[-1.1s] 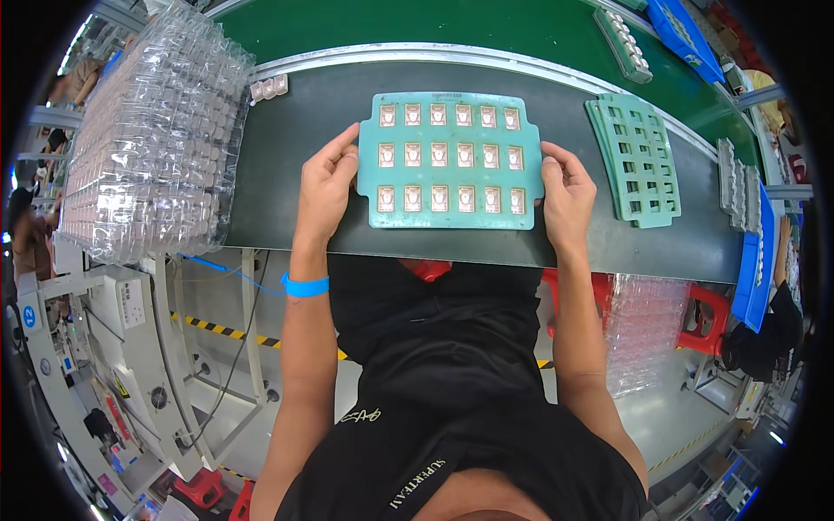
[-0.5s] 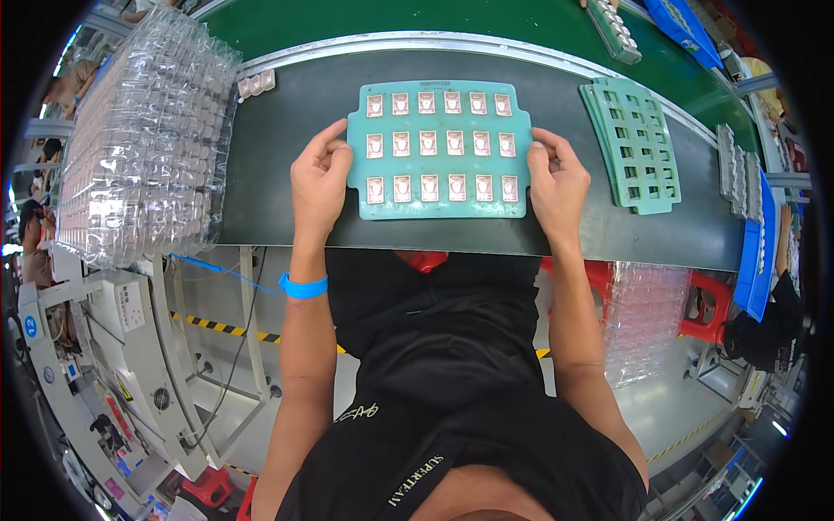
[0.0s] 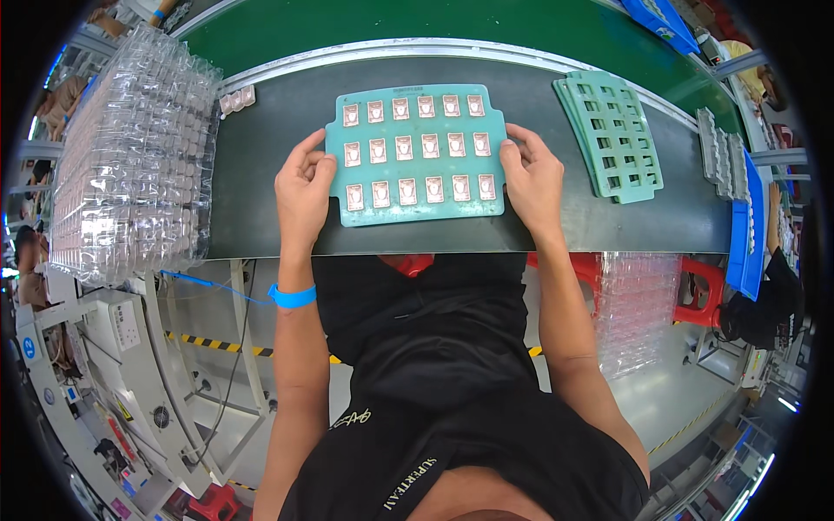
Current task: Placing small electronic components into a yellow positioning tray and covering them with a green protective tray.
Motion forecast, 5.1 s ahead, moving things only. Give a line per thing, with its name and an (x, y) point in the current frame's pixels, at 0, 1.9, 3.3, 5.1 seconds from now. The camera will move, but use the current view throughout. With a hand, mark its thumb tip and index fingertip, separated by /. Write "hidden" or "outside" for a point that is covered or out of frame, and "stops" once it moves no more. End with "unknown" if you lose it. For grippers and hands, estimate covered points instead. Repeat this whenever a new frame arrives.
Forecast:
green-covered tray of small components: (416, 152) (417, 152) (313, 117) outside
left hand: (330, 157)/(323, 134) (328, 156)/(322, 133) (330, 160)/(319, 137) (339, 161)/(342, 146)
right hand: (506, 142)/(506, 130) (501, 138)/(500, 129) (507, 131)/(502, 123) (457, 37)/(456, 26)

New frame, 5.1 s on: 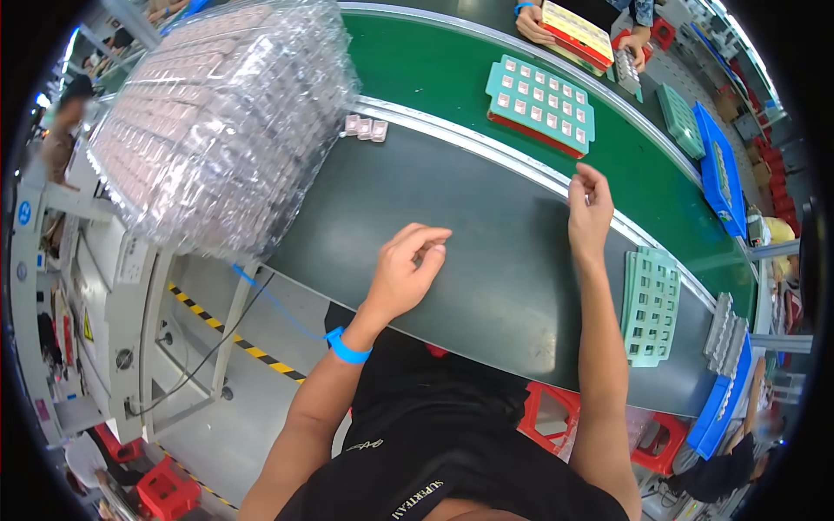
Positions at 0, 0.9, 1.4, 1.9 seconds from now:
right hand: (575, 179)/(577, 167) (567, 204)/(564, 187) (565, 203)/(561, 186) (562, 204)/(557, 187)

